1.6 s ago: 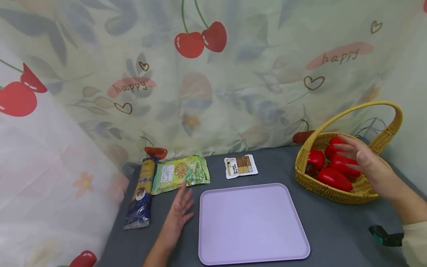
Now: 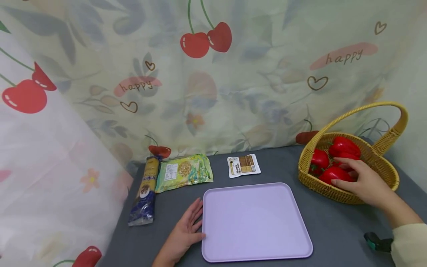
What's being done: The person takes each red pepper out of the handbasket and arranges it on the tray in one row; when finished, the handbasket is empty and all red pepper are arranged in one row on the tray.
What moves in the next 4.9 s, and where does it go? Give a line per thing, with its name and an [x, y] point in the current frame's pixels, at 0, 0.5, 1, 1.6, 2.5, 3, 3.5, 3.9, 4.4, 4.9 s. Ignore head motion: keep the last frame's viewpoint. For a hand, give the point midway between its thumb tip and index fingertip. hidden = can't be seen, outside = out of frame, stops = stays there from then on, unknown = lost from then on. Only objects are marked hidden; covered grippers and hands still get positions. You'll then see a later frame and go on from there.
red bell pepper: [336, 177] [337, 171] [332, 168] [313, 167] [255, 187] [233, 194] [218, 194] [211, 191] stops
right hand: [328, 168] [337, 162] [332, 161] [315, 165] [257, 185] [234, 191] [221, 190] [214, 188] [212, 187] [219, 186]

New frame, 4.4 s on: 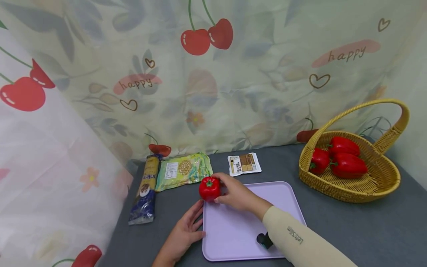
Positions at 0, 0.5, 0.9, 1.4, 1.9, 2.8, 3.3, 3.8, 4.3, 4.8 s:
right hand: [213, 185] [220, 185] [233, 180] [269, 173] [316, 153] [362, 137] [364, 140] [341, 150] [336, 161] [341, 155]

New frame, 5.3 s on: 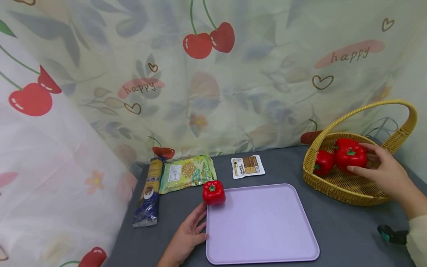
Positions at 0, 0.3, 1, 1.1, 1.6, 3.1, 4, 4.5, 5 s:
red bell pepper: [350, 158] [349, 159] [331, 164] [328, 164] [303, 168] [247, 191] [236, 189] stops
right hand: [348, 153] [345, 153] [330, 161] [326, 163] [302, 167] [247, 185] [237, 184] [237, 184] [244, 182]

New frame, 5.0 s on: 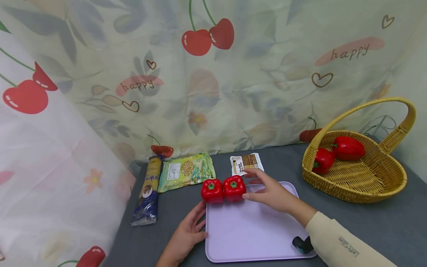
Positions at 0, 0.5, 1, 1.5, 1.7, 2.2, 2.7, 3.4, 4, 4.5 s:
right hand: [243, 180] [266, 172] [301, 161] [333, 150] [339, 145] [340, 137] [332, 141] [315, 160] [320, 154] [325, 151]

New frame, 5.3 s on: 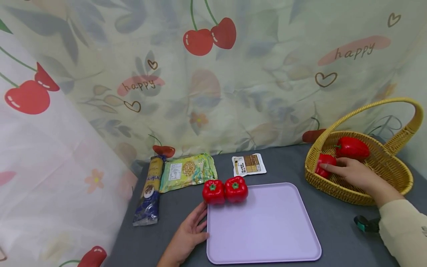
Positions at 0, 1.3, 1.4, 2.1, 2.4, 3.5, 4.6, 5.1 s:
red bell pepper: [326, 165] [335, 158] [335, 158] [332, 163] [311, 169] [270, 186] [260, 184] [258, 185]
right hand: [326, 162] [332, 154] [332, 154] [329, 161] [309, 167] [269, 182] [259, 179] [258, 180]

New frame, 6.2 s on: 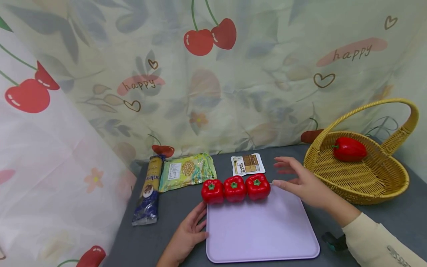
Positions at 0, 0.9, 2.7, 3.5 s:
red bell pepper: [350, 149] [350, 149] [349, 148] [342, 154]
right hand: [273, 169] [330, 144] [352, 135] [332, 152]

